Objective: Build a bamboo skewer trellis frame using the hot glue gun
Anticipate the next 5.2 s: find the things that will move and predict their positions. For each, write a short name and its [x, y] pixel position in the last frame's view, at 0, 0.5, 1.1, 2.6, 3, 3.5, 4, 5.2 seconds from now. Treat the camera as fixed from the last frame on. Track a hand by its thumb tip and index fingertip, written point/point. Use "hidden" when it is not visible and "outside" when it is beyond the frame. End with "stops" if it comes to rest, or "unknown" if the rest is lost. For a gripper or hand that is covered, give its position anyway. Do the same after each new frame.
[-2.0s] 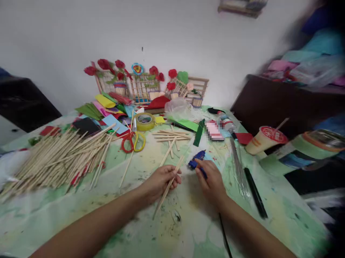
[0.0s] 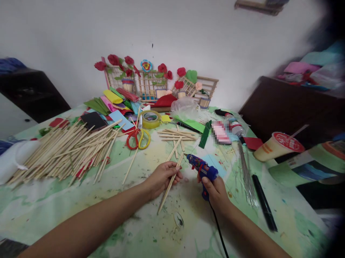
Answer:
pair of bamboo skewers: [170, 183] [170, 184] [169, 182] [182, 202] [182, 203] [178, 187] [176, 179] [177, 176]
left hand: [182, 167]/[180, 169] [181, 167]/[180, 168] [180, 165]/[178, 167] [193, 186]/[194, 188] [194, 188]/[193, 190] [185, 173]/[185, 175] [176, 163]/[176, 164] [182, 166]/[181, 166]
right hand: [203, 176]/[200, 184] [201, 178]/[199, 186] [197, 181]/[198, 186] [194, 181]/[191, 182] [193, 182]/[191, 185] [191, 182]/[188, 181] [180, 200]/[178, 207] [182, 198]/[182, 205]

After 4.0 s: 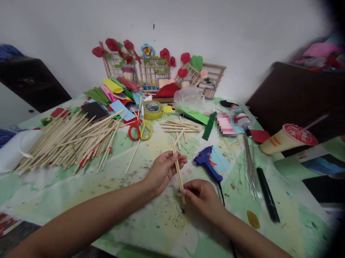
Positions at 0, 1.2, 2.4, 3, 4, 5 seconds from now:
blue hot glue gun: [206, 160] [206, 160] [203, 166] [202, 170] [196, 176] [194, 175]
pair of bamboo skewers: [178, 171] [180, 168] [169, 152] [169, 151] stops
left hand: [179, 154]/[179, 155] [185, 157]/[184, 157] [169, 139]/[166, 143] [169, 140]/[167, 144] [168, 139]/[166, 143] [168, 139]/[165, 142]
right hand: [183, 190]/[181, 197] [185, 189]/[184, 196] [202, 174]/[197, 172] [205, 183]/[197, 173] [202, 189]/[195, 179] [197, 187]/[194, 180]

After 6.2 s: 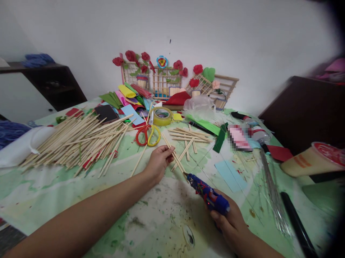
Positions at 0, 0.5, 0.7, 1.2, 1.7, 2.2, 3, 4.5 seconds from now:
blue hot glue gun: [208, 194] [209, 194] [208, 194] [209, 195] [209, 194] [209, 194] [208, 194] [221, 164]
pair of bamboo skewers: [176, 158] [181, 166] [181, 165] [176, 158] [172, 153] [173, 153] [174, 154] [180, 159]
left hand: [178, 147]/[173, 151] [184, 153]/[180, 157] [183, 153]/[180, 157] [178, 148]/[174, 151] [173, 143]/[170, 146] [175, 144]/[171, 147] [175, 145]/[172, 147] [175, 149]/[176, 149]
right hand: [211, 211]/[206, 198] [211, 209]/[206, 197] [211, 210]/[206, 201] [210, 209]/[205, 202] [210, 208]/[206, 203] [210, 208]/[205, 199] [209, 207]/[208, 209] [197, 181]/[205, 177]

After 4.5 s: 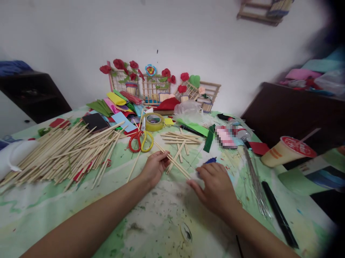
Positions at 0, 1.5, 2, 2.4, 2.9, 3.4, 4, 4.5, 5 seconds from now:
blue hot glue gun: [209, 163] [212, 173] stops
pair of bamboo skewers: [174, 161] [178, 166] [178, 166] [177, 165] [176, 166] [178, 164] [145, 138] [147, 147] [151, 143]
left hand: [168, 153]/[169, 153] [177, 156]/[174, 158] [178, 156]/[177, 158] [178, 156]/[178, 158] [176, 155]/[178, 156] [182, 158]/[181, 159] [150, 134]/[145, 131] [149, 144]/[149, 138] [150, 143]/[149, 144]
right hand: [190, 180]/[197, 175] [192, 188]/[194, 200] [191, 188]/[194, 201] [191, 188]/[193, 199] [190, 191]/[191, 199] [190, 190]/[191, 197] [189, 193]/[192, 199] [188, 191]/[192, 197] [190, 192]/[188, 196]

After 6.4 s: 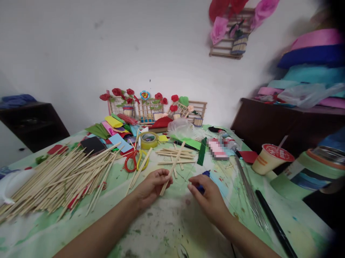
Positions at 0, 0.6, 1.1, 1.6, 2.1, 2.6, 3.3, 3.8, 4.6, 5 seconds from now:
pair of bamboo skewers: [172, 168] [204, 183] [187, 223] [188, 218] [184, 217] [183, 216] [186, 216] [186, 216] [190, 212] [190, 212]
pair of bamboo skewers: hidden hidden [172, 157] [140, 191] [144, 212] [142, 216] [138, 217] [137, 220] [139, 214] [139, 214]
pair of bamboo skewers: [175, 169] [175, 169] [175, 169] [175, 169] [175, 169] [175, 169] [175, 169] [175, 169] [175, 169] [182, 162]
left hand: [172, 177]/[168, 175] [175, 164]/[178, 161] [172, 158]/[177, 156] [144, 189]/[148, 181] [150, 206]/[149, 191] [151, 201]/[155, 203] [145, 197]/[148, 201] [146, 196]/[148, 200] [175, 165]/[176, 167] [179, 161]/[181, 163]
right hand: [190, 185]/[189, 184] [203, 172]/[201, 182] [176, 209]/[177, 214] [185, 209]/[180, 208] [182, 207]/[178, 205] [181, 211]/[178, 205] [187, 211]/[186, 218] [186, 211]/[185, 214] [185, 215]/[183, 218] [185, 221]/[181, 220]

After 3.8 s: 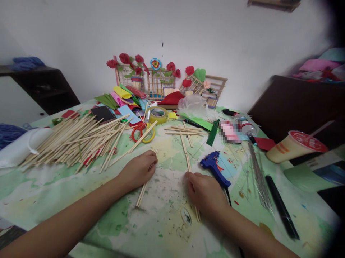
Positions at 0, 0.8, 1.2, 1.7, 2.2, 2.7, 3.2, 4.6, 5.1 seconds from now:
pair of bamboo skewers: [183, 143] [183, 143] [192, 139] [189, 121] [173, 147] [178, 139] [184, 136] [175, 136] [175, 136]
left hand: [154, 165]/[156, 168] [185, 141]/[185, 144] [188, 139]/[190, 140] [185, 125]/[184, 126] [165, 140]/[168, 140] [172, 138]/[175, 139] [180, 132]/[183, 134] [158, 145]/[153, 148] [156, 141]/[153, 145]
right hand: [192, 183]/[190, 185] [190, 185]/[188, 188] [189, 191]/[186, 189] [195, 184]/[190, 184] [196, 184]/[191, 183] [196, 183]/[191, 183] [196, 184]/[190, 183] [194, 181]/[190, 184] [194, 181]/[191, 185]

